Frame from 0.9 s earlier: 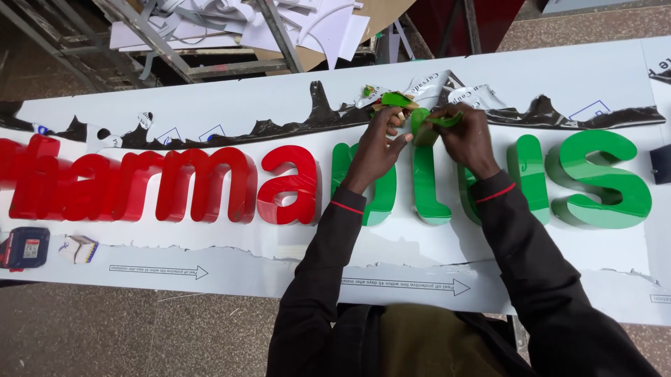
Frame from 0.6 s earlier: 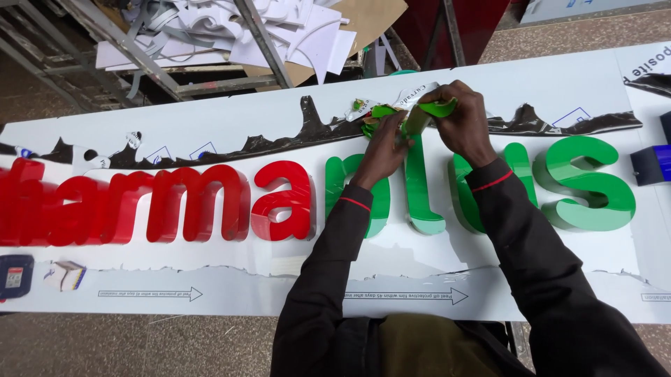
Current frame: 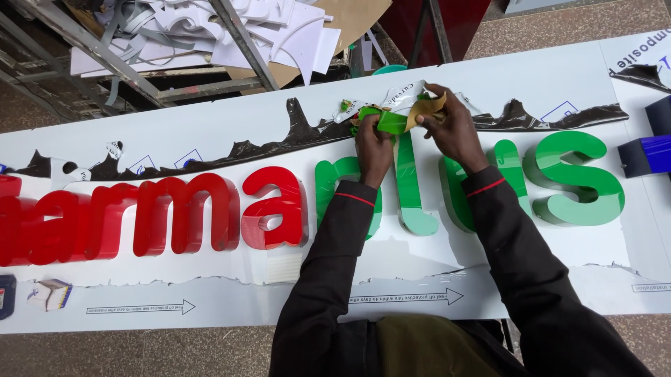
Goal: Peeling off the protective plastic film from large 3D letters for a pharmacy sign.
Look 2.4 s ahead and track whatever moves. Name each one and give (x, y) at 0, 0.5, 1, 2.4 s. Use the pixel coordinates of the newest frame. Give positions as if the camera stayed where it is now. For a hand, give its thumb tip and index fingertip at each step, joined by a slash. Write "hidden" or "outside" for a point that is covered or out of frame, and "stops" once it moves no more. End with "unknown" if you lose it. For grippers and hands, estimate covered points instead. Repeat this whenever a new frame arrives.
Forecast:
green and tan protective film strip: (418, 110) (400, 118) (409, 124) (400, 131)
left hand: (380, 124)/(383, 120) (404, 156)/(409, 145) (380, 146)/(381, 130) (387, 132)/(388, 133)
right hand: (419, 117)/(427, 86) (393, 125)/(403, 127) (403, 125)/(406, 118) (397, 141)/(395, 136)

